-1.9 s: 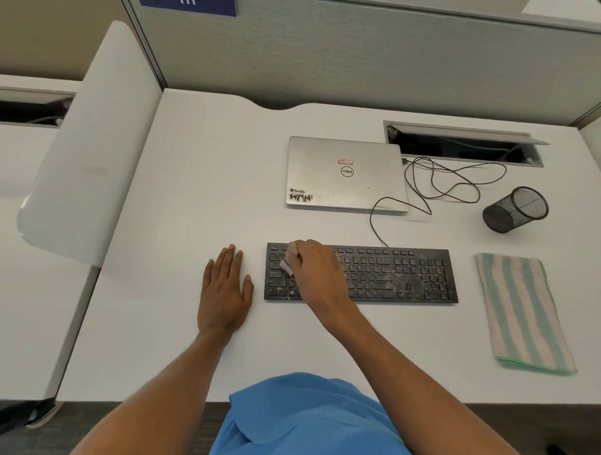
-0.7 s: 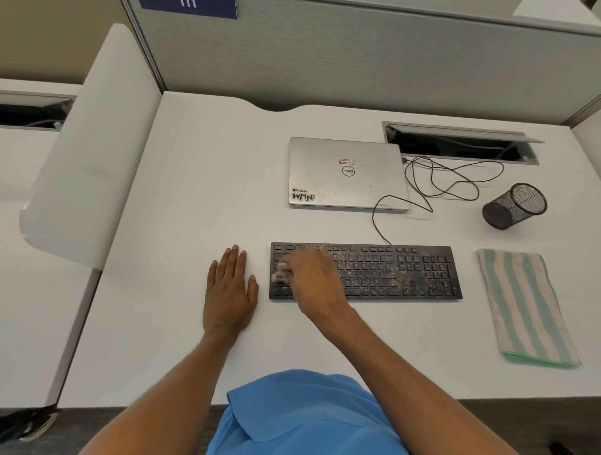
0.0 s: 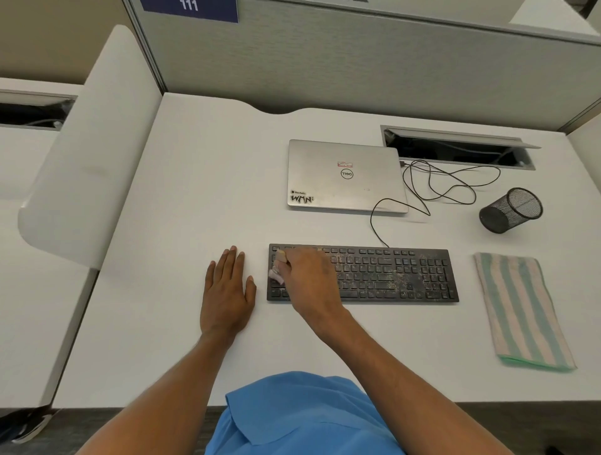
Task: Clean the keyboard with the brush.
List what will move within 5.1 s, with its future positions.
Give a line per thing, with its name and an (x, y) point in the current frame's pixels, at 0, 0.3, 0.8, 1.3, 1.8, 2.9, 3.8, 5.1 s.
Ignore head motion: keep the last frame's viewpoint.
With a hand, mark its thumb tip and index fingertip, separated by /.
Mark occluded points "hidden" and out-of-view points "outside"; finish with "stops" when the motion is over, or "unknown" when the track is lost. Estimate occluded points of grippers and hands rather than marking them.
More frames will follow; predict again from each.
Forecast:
small cleaning brush: (277, 270) (274, 278) (275, 280) (270, 284) (273, 279) (286, 284) (291, 294) (297, 299)
right hand: (281, 254)/(286, 272) (277, 264)/(282, 281) (277, 271)/(286, 288) (270, 278)/(270, 285) (273, 268)/(274, 278) (295, 269)/(297, 287) (295, 275)/(300, 294) (302, 279)/(307, 297)

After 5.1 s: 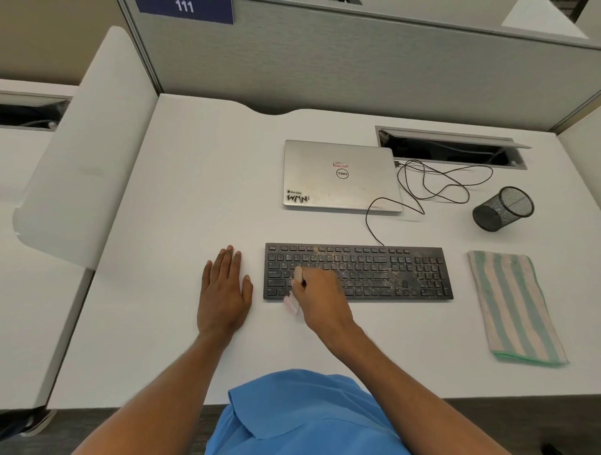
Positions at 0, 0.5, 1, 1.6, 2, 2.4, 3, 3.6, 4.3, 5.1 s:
small cleaning brush: (293, 296) (289, 286) (287, 283) (278, 283) (274, 280) (304, 270) (296, 264) (302, 270) (297, 277) (298, 292)
right hand: (298, 276)/(303, 294) (296, 268)/(299, 282) (292, 269)/(294, 287) (281, 276)/(282, 284) (277, 272)/(277, 280) (307, 262)/(305, 271) (304, 266)/(297, 268) (309, 254)/(312, 272) (302, 262)/(301, 279) (306, 274)/(305, 287)

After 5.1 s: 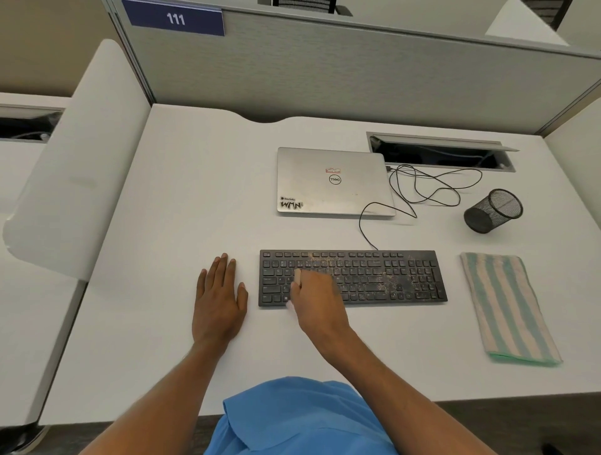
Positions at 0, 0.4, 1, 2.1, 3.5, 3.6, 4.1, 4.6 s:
small cleaning brush: (292, 298) (291, 292) (270, 273) (275, 273) (300, 277) (299, 284) (302, 281) (284, 281)
right hand: (300, 280)/(299, 293) (297, 280)/(298, 296) (274, 266)/(268, 269) (282, 265)/(275, 271) (307, 256)/(306, 273) (307, 264)/(304, 279) (309, 264)/(310, 280) (283, 275)/(286, 284)

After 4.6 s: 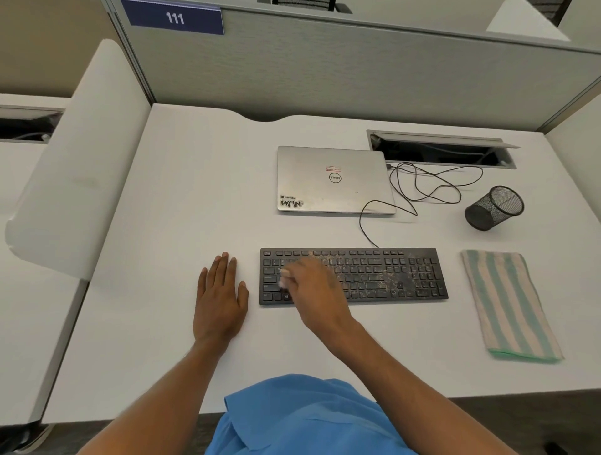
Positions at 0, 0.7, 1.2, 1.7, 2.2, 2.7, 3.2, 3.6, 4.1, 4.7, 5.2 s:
small cleaning brush: (285, 280) (301, 281) (322, 280) (321, 277) (289, 247) (319, 240) (312, 241) (301, 239) (313, 235) (312, 245) (281, 253)
right hand: (284, 273)/(287, 282) (302, 273)/(297, 282) (329, 274)/(320, 278) (326, 267)/(318, 274) (302, 242)/(292, 246) (326, 225)/(318, 234) (324, 228)/(320, 232) (305, 220)/(305, 233) (319, 220)/(318, 234) (316, 227)/(315, 242) (290, 247)/(283, 250)

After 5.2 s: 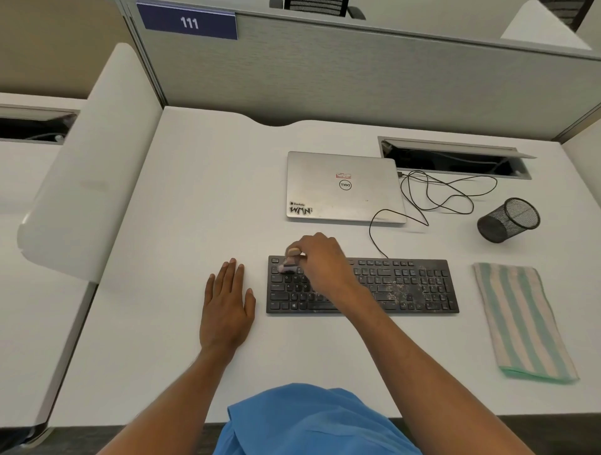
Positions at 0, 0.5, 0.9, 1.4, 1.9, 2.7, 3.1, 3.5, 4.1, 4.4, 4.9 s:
small cleaning brush: (289, 263) (316, 255) (330, 260) (315, 265) (320, 279) (311, 266) (317, 273) (314, 290) (326, 278) (322, 294) (303, 288)
right hand: (299, 257)/(291, 260) (323, 247)/(316, 256) (333, 251)/(332, 260) (319, 242)/(318, 258) (328, 252)/(328, 270) (316, 251)/(316, 271) (325, 256)/(328, 275) (323, 268)/(324, 285) (334, 258)/(335, 276) (329, 270)/(329, 288) (311, 279)/(306, 283)

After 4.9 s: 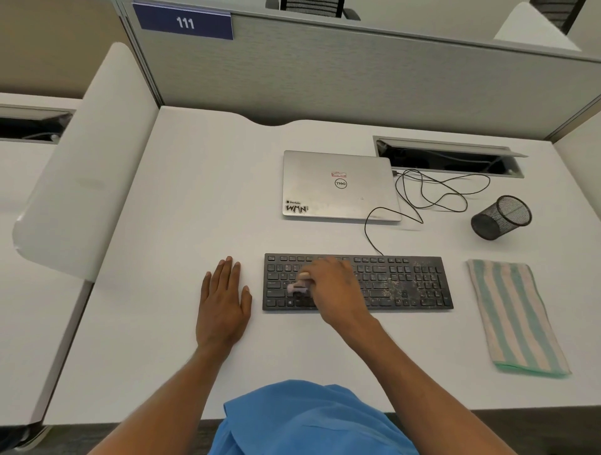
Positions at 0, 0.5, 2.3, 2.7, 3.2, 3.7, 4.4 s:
small cleaning brush: (299, 284) (290, 284) (308, 290) (306, 295) (302, 305) (303, 303) (314, 289)
right hand: (307, 275)/(302, 280) (295, 277)/(287, 281) (313, 275)/(312, 290) (308, 286)/(305, 291) (306, 293)/(305, 304) (304, 295)/(302, 298) (313, 282)/(313, 293)

